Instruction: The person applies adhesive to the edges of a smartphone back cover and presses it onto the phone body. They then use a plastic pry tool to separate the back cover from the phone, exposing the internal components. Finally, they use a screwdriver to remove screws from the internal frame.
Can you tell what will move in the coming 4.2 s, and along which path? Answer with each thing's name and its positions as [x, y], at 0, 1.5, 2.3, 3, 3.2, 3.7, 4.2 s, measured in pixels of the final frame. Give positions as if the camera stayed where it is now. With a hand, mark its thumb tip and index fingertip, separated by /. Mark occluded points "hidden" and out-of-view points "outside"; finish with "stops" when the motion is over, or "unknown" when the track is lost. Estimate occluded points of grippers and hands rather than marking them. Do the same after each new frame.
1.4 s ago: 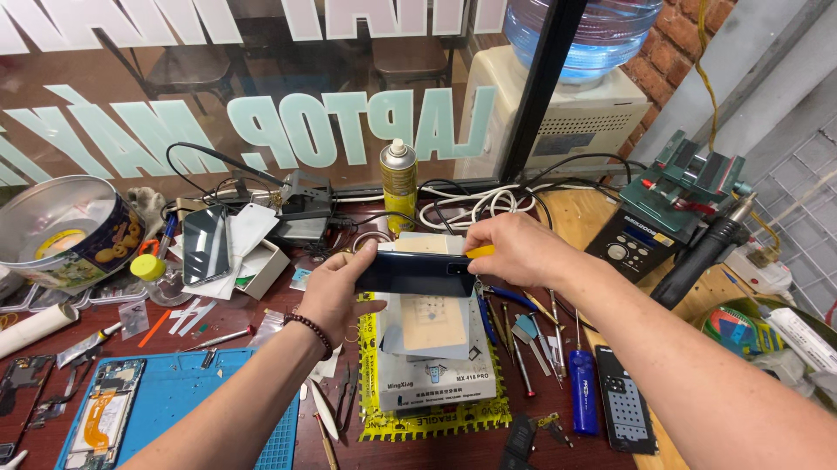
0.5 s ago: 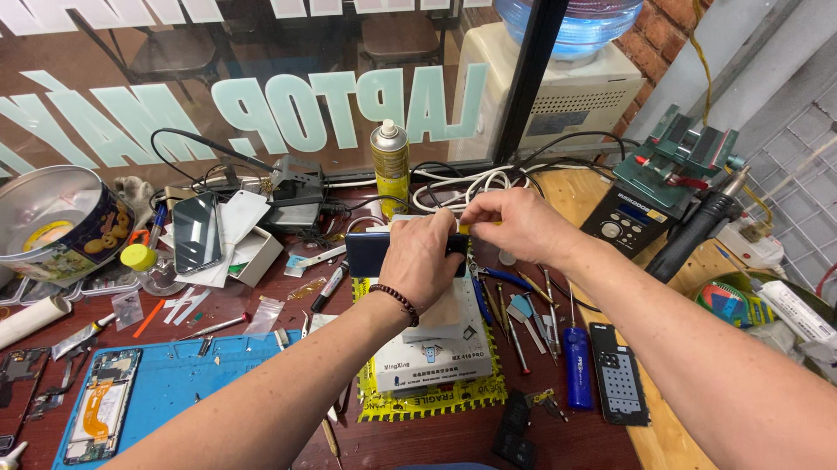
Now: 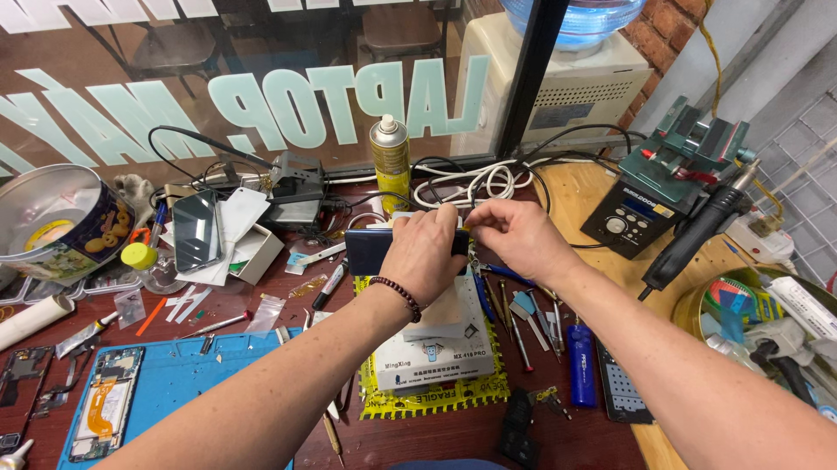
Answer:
yellow plastic pry tool: [468, 228] [471, 232] [470, 229] [472, 232] [471, 235] [468, 235] [468, 262]
left hand: [461, 261]/[450, 226] [455, 260]/[453, 224] [457, 261]/[454, 225] [461, 264]/[455, 224] [460, 273]/[456, 219] [455, 287]/[452, 232] [456, 287]/[455, 230]
right hand: [474, 231]/[467, 226] [482, 237]/[477, 232] [475, 232]/[472, 228] [471, 253]/[473, 247] [474, 251]/[476, 247] [470, 254]/[470, 250] [470, 266]/[470, 262]

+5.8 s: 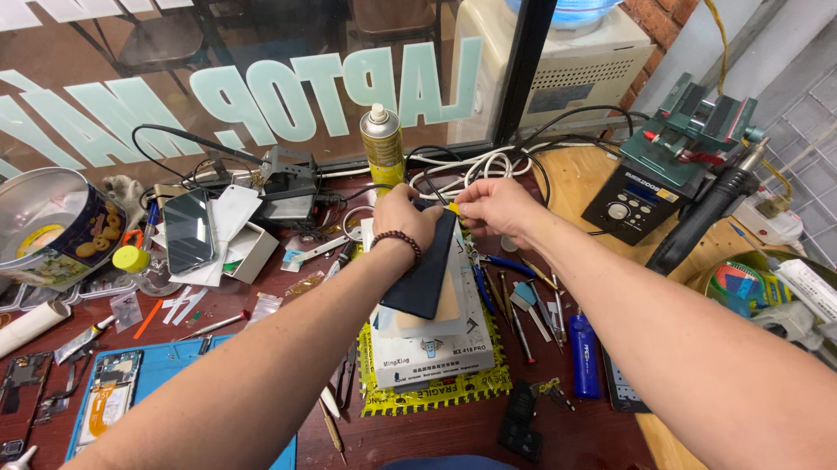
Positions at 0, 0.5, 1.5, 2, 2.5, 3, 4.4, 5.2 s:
dark smartphone body: [422, 261] [423, 257] [428, 261] [429, 264] [422, 240] [419, 234] [425, 235] [401, 227]
dark blue phone back cover: [422, 261] [423, 257] [428, 261] [429, 264] [422, 240] [419, 234] [425, 235] [399, 227]
yellow plastic pry tool: [454, 208] [452, 209] [455, 249] [454, 252] [461, 229] [453, 231] [446, 223] [446, 223]
small clear squeeze bottle: [509, 243] [509, 243] [509, 243] [509, 243] hidden hidden [515, 227] [482, 211]
left hand: [439, 211]/[413, 197] [450, 267]/[413, 232] [455, 267]/[417, 235] [450, 282]/[417, 227] [435, 290]/[423, 247] [433, 287]/[419, 243] [441, 190]/[413, 166] [414, 175]/[387, 182]
right hand: [460, 209]/[459, 206] [456, 209]/[455, 206] [459, 244]/[460, 241] [459, 253]/[460, 251] [452, 215]/[454, 218] [450, 224]/[451, 226] [504, 244]/[522, 203] [472, 231]/[483, 200]

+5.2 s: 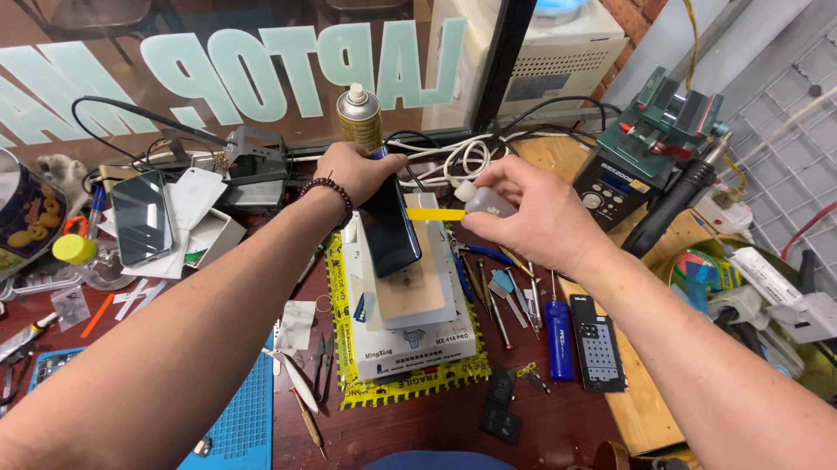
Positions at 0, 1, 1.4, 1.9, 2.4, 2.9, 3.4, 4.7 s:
dark smartphone body: [388, 217] [377, 214] [379, 216] [382, 216] [397, 213] [395, 222] [394, 234] [398, 237]
dark blue phone back cover: [386, 217] [375, 214] [377, 216] [380, 216] [397, 213] [395, 222] [394, 234] [398, 237]
small clear squeeze bottle: [488, 202] [438, 217] [445, 220] [528, 186] [481, 209] [477, 209] [477, 209] hidden
left hand: [403, 162]/[373, 170] [388, 156]/[362, 163] [394, 159]/[364, 159] [392, 156]/[355, 166] [412, 164]/[373, 170] [409, 172]/[370, 174] [383, 179]/[349, 192] [394, 276]/[397, 202]
right hand: [471, 222]/[480, 191] [423, 236]/[431, 209] [428, 242]/[438, 214] [530, 172]/[535, 157] [484, 212]/[494, 194] [479, 228]/[477, 241] [458, 257]/[459, 253] [425, 219]/[425, 218]

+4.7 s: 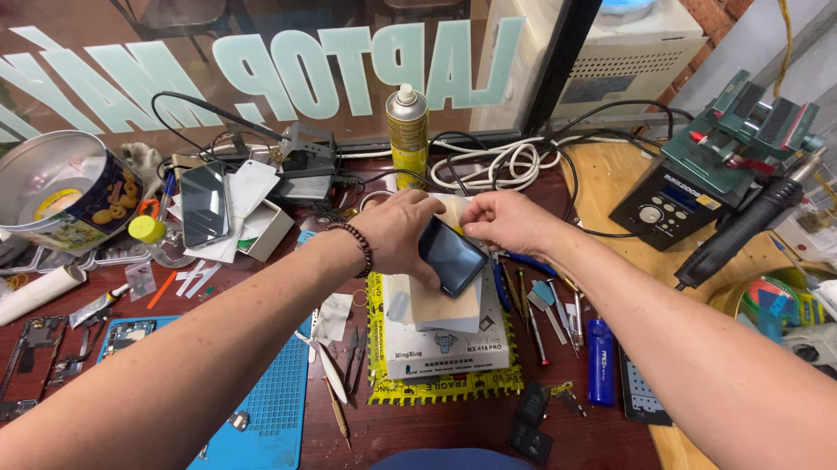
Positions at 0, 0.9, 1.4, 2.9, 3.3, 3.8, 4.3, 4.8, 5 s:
dark smartphone body: [434, 248] [426, 243] [425, 242] [430, 210] [453, 200] [459, 204] stops
dark blue phone back cover: [434, 248] [426, 243] [425, 241] [433, 208] [454, 199] [457, 202] stops
yellow plastic pry tool: [460, 228] [461, 229] [460, 226] [477, 218] [483, 225] [484, 231] [484, 230] [487, 240] [489, 244]
left hand: [428, 287]/[436, 212] [391, 174]/[389, 178] [393, 259]/[390, 261] [401, 167]/[407, 153] [449, 127]/[452, 147] [479, 127]/[472, 150] stops
right hand: [464, 230]/[464, 229] [468, 233]/[468, 226] [462, 232]/[462, 226] [480, 225]/[478, 222] [486, 230]/[486, 226] [485, 236]/[489, 230] [483, 238]/[486, 236] [476, 247]/[479, 244] [477, 253]/[479, 250]

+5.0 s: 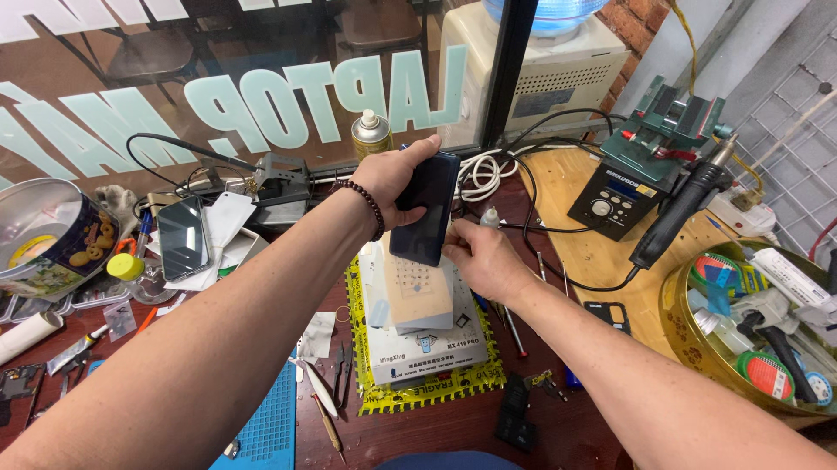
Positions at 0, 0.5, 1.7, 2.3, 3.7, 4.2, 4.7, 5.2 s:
dark smartphone body: [426, 209] [412, 198] [364, 240] [380, 235] [385, 240] [387, 242] [397, 242] [406, 249]
dark blue phone back cover: [425, 209] [412, 197] [367, 245] [384, 239] [387, 242] [387, 244] [405, 244] [429, 248]
yellow plastic pry tool: [455, 241] [460, 250] [440, 220] [453, 214] [483, 250] [472, 289] hidden hidden
left hand: [436, 139]/[431, 161] [391, 127]/[406, 153] [337, 208]/[343, 226] [394, 226]/[373, 204] [409, 244]/[408, 223] [390, 242]/[409, 224] [410, 218]/[413, 198] [401, 235]/[409, 179]
right hand: [445, 249]/[447, 247] [455, 252]/[461, 249] [424, 222]/[429, 217] [443, 218]/[447, 214] [485, 254]/[485, 255] [470, 278]/[470, 279] [423, 214]/[441, 191] [409, 254]/[422, 186]

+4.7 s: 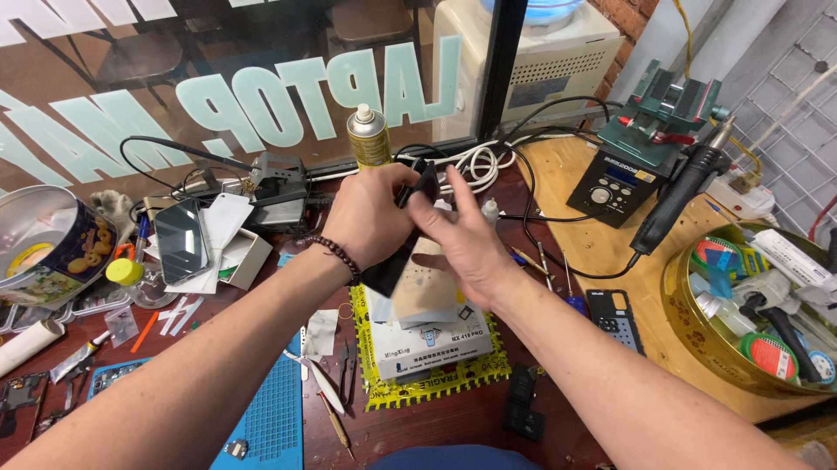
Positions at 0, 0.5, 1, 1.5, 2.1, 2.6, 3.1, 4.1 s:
dark smartphone body: [400, 232] [410, 238] [406, 234] [398, 232] [400, 230] [386, 226] [388, 251] [420, 262]
dark blue phone back cover: [408, 235] [432, 238] [439, 238] [460, 219] [460, 219] [503, 201] [555, 269] [667, 348]
left hand: [412, 208]/[414, 188] [404, 225]/[410, 169] [391, 226]/[381, 160] [370, 220]/[381, 189] [384, 209]/[384, 196] [367, 205]/[363, 193] [364, 231]/[370, 229] [385, 246]/[391, 246]
right hand: [425, 203]/[442, 180] [413, 243]/[423, 175] [434, 242]/[410, 179] [466, 200]/[442, 186] [470, 198]/[448, 190] [512, 181]/[496, 176] [575, 256]/[571, 255] [678, 332]/[658, 329]

